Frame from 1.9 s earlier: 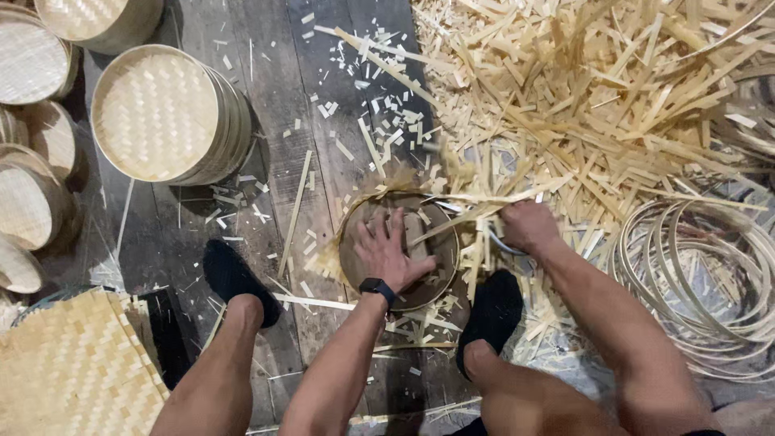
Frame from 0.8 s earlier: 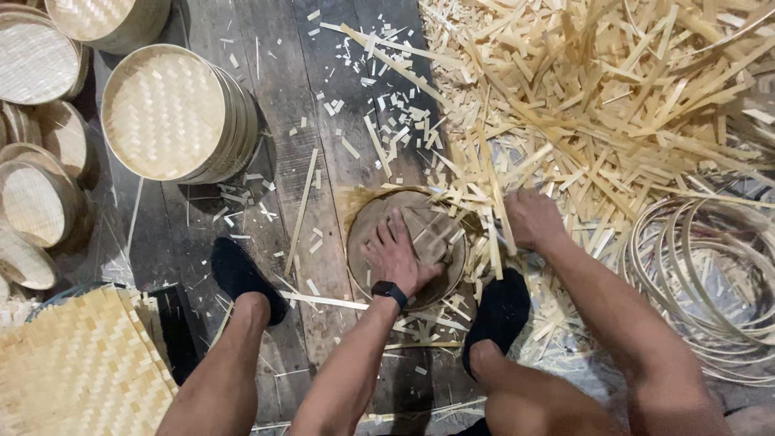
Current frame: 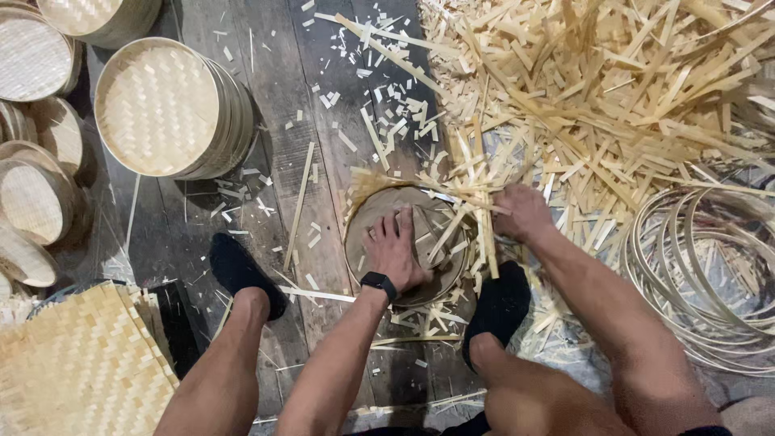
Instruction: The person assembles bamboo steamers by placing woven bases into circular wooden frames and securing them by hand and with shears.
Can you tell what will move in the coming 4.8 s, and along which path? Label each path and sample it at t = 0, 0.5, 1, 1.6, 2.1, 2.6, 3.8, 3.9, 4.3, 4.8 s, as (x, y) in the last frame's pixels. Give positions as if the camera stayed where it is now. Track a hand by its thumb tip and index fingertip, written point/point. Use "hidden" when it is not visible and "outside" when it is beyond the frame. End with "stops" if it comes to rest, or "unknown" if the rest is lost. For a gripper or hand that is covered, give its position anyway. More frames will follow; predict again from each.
large metal shears: (466, 202) (459, 199) (465, 201) (468, 203) (463, 202) (459, 199) (576, 158) stops
left hand: (431, 276)/(405, 204) (423, 281)/(415, 207) (445, 266)/(400, 209) (425, 286)/(423, 219) (411, 278)/(432, 227) (406, 270)/(435, 242) (436, 272)/(419, 211) (435, 244)/(407, 187) (412, 184)/(404, 183) (413, 181)/(401, 177)
right hand: (504, 216)/(506, 216) (491, 198)/(502, 197) (497, 208)/(504, 203) (504, 204)/(513, 202) (496, 205)/(503, 199) (482, 201)/(491, 198) (464, 218)/(467, 215) stops

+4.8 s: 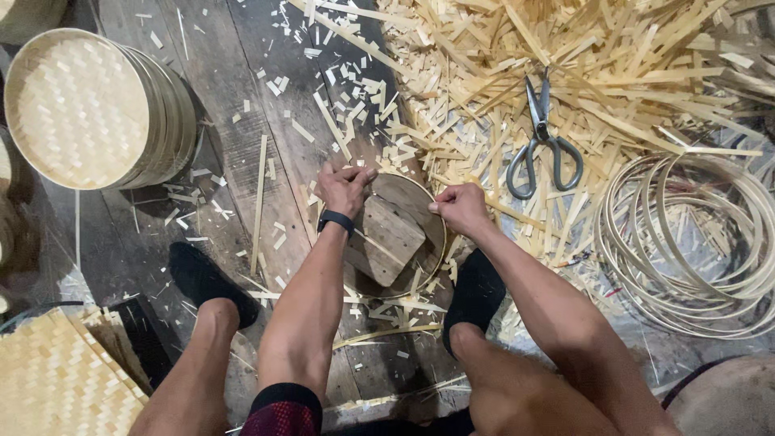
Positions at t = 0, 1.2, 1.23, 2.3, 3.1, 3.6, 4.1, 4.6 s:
round wooden mold with block handle: (387, 235) (381, 239) (382, 238) (375, 234) (396, 234) (388, 230) (377, 218) (359, 210)
round woven bamboo tray: (386, 235) (382, 240) (382, 239) (374, 238) (348, 224) (235, 215) (284, 159) (287, 122)
left hand: (375, 173)/(362, 170) (320, 234)/(317, 233) (320, 233)/(317, 233) (370, 285)/(365, 286) (306, 236)/(299, 209) (163, 260)/(198, 270) (255, 213)/(261, 207) (286, 183)/(294, 179)
right hand: (432, 208)/(437, 203) (439, 235)/(444, 238) (439, 234)/(444, 237) (428, 235)/(449, 210) (412, 252)/(422, 179) (422, 241)/(403, 206) (441, 249)/(438, 245) (446, 255)/(444, 253)

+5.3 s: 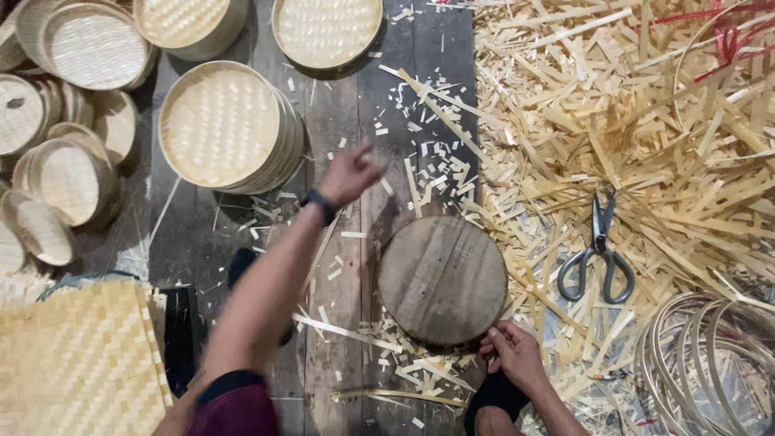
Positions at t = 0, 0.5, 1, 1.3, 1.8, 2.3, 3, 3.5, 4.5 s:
square woven bamboo mat: (70, 363) (43, 407) (48, 391) (39, 402) (60, 414) (64, 405) outside (421, 286) (414, 280)
left hand: (382, 165)/(371, 146) (148, 387)/(75, 390) (161, 367)/(94, 371) (96, 405)/(80, 390) (156, 413)/(90, 410) (162, 415)/(95, 410) outside (397, 381)/(414, 355) (345, 284)/(315, 266)
right hand: (493, 331)/(487, 329) (452, 332)/(446, 345) (456, 329)/(454, 337) (466, 322)/(461, 328) (471, 318)/(466, 322) (473, 314)/(468, 318) (485, 311)/(477, 312) (482, 289)/(484, 283) (629, 318)/(654, 314)

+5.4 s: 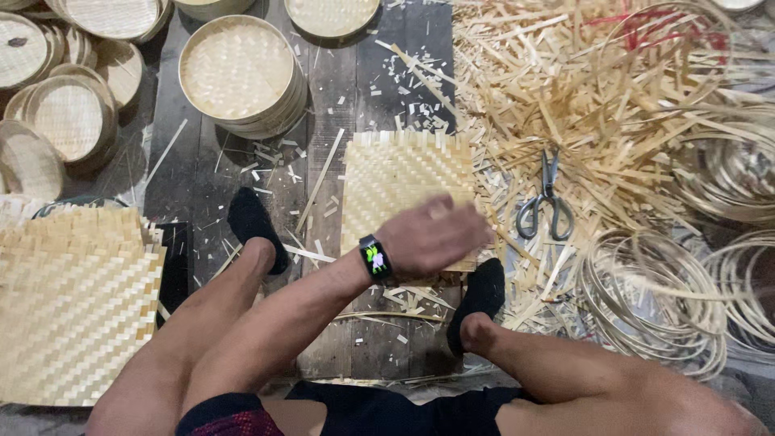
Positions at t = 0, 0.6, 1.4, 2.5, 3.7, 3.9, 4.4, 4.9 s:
thin bamboo hoop: hidden (455, 209) (462, 259) (415, 197) (415, 186) (411, 192) (406, 175) (406, 197)
left hand: (473, 244)/(484, 219) (361, 154)/(382, 171) (362, 151)/(381, 211) (347, 138)/(355, 158) (334, 139)/(348, 161) (331, 155)/(345, 170) (328, 160)/(339, 171) (349, 200)/(349, 183)

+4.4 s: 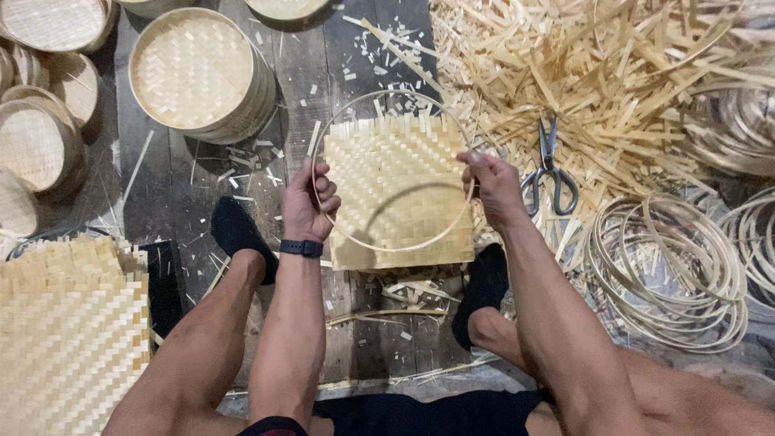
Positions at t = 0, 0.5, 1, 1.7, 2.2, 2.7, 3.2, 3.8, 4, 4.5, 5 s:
square woven bamboo mat: (398, 191) (398, 191) (398, 191) (398, 191) (398, 191) (397, 177) (401, 188) (400, 196) (399, 198) (393, 207) (393, 208)
thin bamboo hoop: (392, 171) (396, 192) (396, 196) (399, 200) (397, 200) (405, 203) (405, 210) (399, 208) (397, 207) (392, 214) (392, 213)
left hand: (306, 160)/(319, 171) (335, 195)/(334, 177) (338, 198)/(333, 188) (341, 203)/(333, 197) (340, 203)/(334, 201) (389, 137)/(388, 130) (391, 144)/(388, 142) (391, 135)/(389, 141) (393, 134)/(385, 148) (392, 141)/(382, 154) (390, 142)/(380, 150)
right hand: (472, 154)/(462, 162) (450, 182)/(456, 177) (454, 184)/(458, 180) (455, 189)/(461, 185) (456, 190)/(461, 187) (373, 251)/(375, 206) (375, 252)/(374, 218) (410, 144)/(406, 140) (410, 134)/(409, 135) (426, 144)/(434, 163) (428, 141)/(433, 157)

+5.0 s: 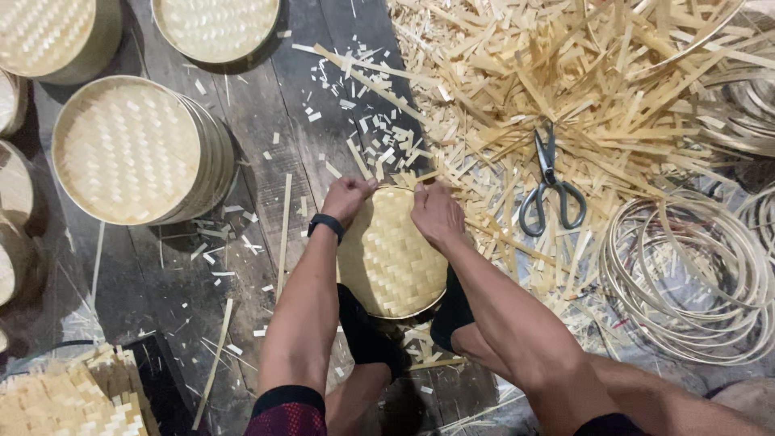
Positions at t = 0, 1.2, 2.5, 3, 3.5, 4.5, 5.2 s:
large metal shears: (549, 178) (549, 178) (549, 178) (535, 193) (534, 239) (473, 236) (447, 223)
square woven bamboo mat: (392, 251) (369, 211) (386, 255) (384, 265) (383, 262) (390, 258) (392, 258)
thin bamboo hoop: (392, 252) (369, 214) hidden hidden hidden hidden hidden
left hand: (375, 181)/(366, 190) (276, 226)/(280, 233) (322, 252)/(315, 244) (421, 292)/(390, 234) (419, 278)/(383, 227) (427, 276)/(391, 222) (419, 297)/(407, 231)
right hand: (418, 184)/(427, 194) (544, 173)/(568, 174) (465, 234)/(453, 237) (526, 224)/(548, 209) (515, 267)/(521, 263) (476, 246)/(493, 237) (482, 234)/(484, 220)

